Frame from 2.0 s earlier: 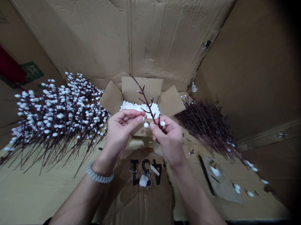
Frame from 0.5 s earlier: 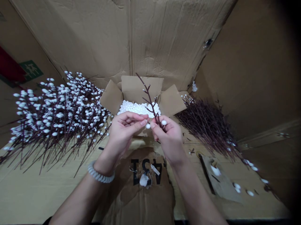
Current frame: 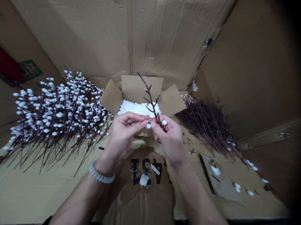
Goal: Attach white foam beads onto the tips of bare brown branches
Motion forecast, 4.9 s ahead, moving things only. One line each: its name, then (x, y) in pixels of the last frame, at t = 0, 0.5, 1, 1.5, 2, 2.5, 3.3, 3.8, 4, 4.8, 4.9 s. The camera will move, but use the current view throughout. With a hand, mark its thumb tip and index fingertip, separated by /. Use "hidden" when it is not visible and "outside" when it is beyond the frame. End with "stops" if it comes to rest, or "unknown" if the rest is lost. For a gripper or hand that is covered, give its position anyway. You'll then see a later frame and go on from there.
left hand: (150, 123)/(143, 120) (150, 122)/(143, 119) (150, 122)/(143, 119) (150, 121)/(149, 118) (152, 120)/(150, 120) stops

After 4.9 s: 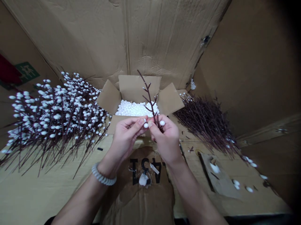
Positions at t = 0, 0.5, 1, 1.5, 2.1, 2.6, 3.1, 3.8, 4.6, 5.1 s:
brown branch with white beads: (154, 115) (154, 115) (154, 115) (153, 115) (153, 116) (148, 116) (132, 116) (130, 119) (126, 119) (125, 119)
white foam bead: (144, 120) (145, 120) (145, 120) (146, 121) (146, 122) hidden hidden hidden (122, 117) (120, 117)
left hand: (148, 120)/(148, 120) (148, 120)/(148, 119) (148, 120)/(149, 120) (149, 120)/(149, 120) (148, 122)/(147, 120) (146, 119)/(147, 118) (137, 114)/(137, 116) (134, 115)/(133, 110) (132, 115)/(130, 113) (131, 115)/(129, 112)
right hand: (147, 121)/(149, 126) (148, 121)/(150, 125) (148, 121)/(150, 127) (148, 122)/(150, 126) (148, 123)/(149, 126) (143, 123)/(145, 126) (149, 118)/(152, 116) (142, 113)/(140, 113) (140, 103)/(144, 101) (148, 107)/(149, 101)

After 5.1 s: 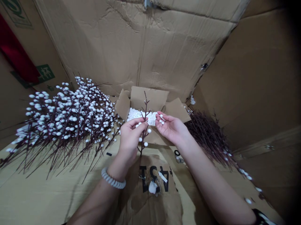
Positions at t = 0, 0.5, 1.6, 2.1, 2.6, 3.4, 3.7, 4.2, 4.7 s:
brown branch with white beads: (144, 126) (148, 127) (153, 128) (153, 129) (155, 128) (155, 129) (155, 128) (151, 127) (149, 126)
white foam bead: (140, 124) (144, 127) (147, 129) (148, 129) (150, 128) (150, 128) (150, 128) (147, 125) hidden
white foam bead: hidden (161, 121) (157, 126) (157, 126) (160, 125) (159, 126) (159, 126) (156, 125) (154, 125)
left hand: (150, 123)/(148, 120) (153, 126)/(147, 120) (154, 130)/(140, 127) (157, 129)/(142, 126) (157, 129)/(140, 125) (157, 129)/(140, 125) (157, 129)/(141, 125) (157, 127)/(156, 121) (154, 124)/(154, 120)
right hand: (160, 117)/(161, 112) (160, 117)/(162, 120) (157, 126)/(157, 125) (158, 126)/(158, 126) (161, 125)/(160, 125) (159, 126)/(159, 127) (159, 127)/(159, 126) (177, 125)/(175, 119) (175, 129)/(174, 121)

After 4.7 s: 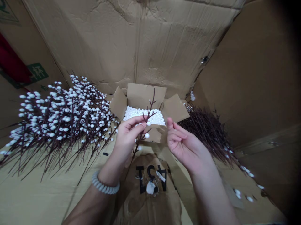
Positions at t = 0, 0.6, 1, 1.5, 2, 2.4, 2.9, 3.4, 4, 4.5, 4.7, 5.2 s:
brown branch with white beads: (144, 125) (143, 127) (147, 131) (152, 136) (157, 140) (160, 140) stops
white foam bead: (149, 124) (147, 126) (150, 133) (153, 140) (157, 144) (158, 146) stops
white foam bead: hidden hidden (164, 124) (162, 125) (160, 127) (164, 129) (165, 130) (164, 130) (163, 132) stops
left hand: (149, 123)/(149, 118) (147, 120)/(149, 125) (151, 124)/(153, 131) (155, 129)/(156, 138) (161, 133)/(162, 142) (161, 135)/(164, 145) (161, 136)/(163, 146) (161, 136)/(164, 146) (161, 137)/(162, 148) (160, 137)/(160, 147) (160, 137)/(163, 146) (162, 139)/(161, 148)
right hand: (172, 127)/(171, 118) (164, 128)/(163, 119) (163, 120)/(168, 127) (162, 119)/(161, 123) (159, 122)/(161, 125) (161, 124)/(164, 128) (163, 126)/(166, 130) (161, 126)/(164, 129) (159, 127)/(163, 129) (159, 127)/(163, 129) (160, 127)/(164, 131) (159, 131)/(164, 133)

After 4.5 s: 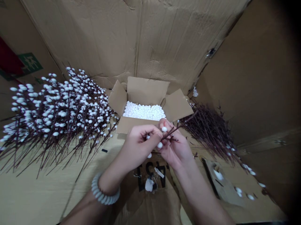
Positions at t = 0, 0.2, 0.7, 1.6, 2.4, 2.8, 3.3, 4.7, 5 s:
brown branch with white beads: (161, 139) (162, 140) (162, 140) (159, 135) (151, 129) (146, 129) (148, 130) (151, 133) (152, 133)
white foam bead: (160, 145) (161, 146) (160, 146) (161, 140) (154, 133) (151, 129) (153, 134) (155, 136) (156, 137)
white foam bead: (164, 129) (165, 129) (164, 131) (161, 125) (147, 120) (141, 118) (144, 122) (147, 124) (147, 124)
white foam bead: hidden hidden hidden hidden hidden hidden (168, 128) (164, 127) (171, 121)
left hand: (162, 134)/(163, 145) (162, 135)/(166, 145) (164, 136)/(163, 146) (162, 130)/(163, 139) (156, 123)/(155, 128) (152, 120)/(151, 128) (155, 124)/(154, 130) (162, 126)/(156, 134) (161, 125)/(156, 134)
right hand: (161, 124)/(165, 126) (162, 124)/(166, 128) (161, 128)/(166, 130) (171, 118)/(165, 123) (155, 128)/(153, 130) (165, 125)/(162, 121) (166, 123)/(172, 115) (163, 131)/(166, 129) (169, 123)/(174, 119)

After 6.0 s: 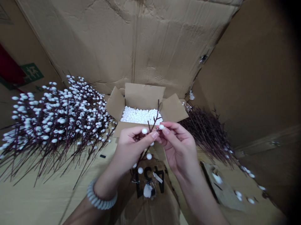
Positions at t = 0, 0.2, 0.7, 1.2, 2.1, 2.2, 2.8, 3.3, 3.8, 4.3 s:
brown branch with white beads: (149, 139) (149, 139) (148, 139) (148, 139) (142, 137) stops
white foam bead: (152, 144) (152, 144) (152, 144) (151, 143) (146, 139) (145, 138) stops
white foam bead: (144, 131) (144, 131) (144, 131) (143, 131) (137, 127) stops
white foam bead: (161, 127) (161, 127) (161, 128) (158, 130) hidden hidden (150, 124) stops
left hand: (158, 132)/(156, 143) (159, 133)/(156, 143) (157, 132)/(157, 143) (156, 133)/(157, 143) (152, 130)/(151, 134) (151, 129)/(148, 133) (149, 128)/(149, 130) stops
right hand: (162, 127)/(163, 125) (162, 127)/(163, 125) (160, 128)/(163, 126) (159, 130)/(161, 128) (168, 123)/(168, 120) (170, 117)/(170, 115) (147, 121)/(146, 121) (141, 118)/(141, 116) (139, 119)/(140, 117) (143, 105)/(141, 107)

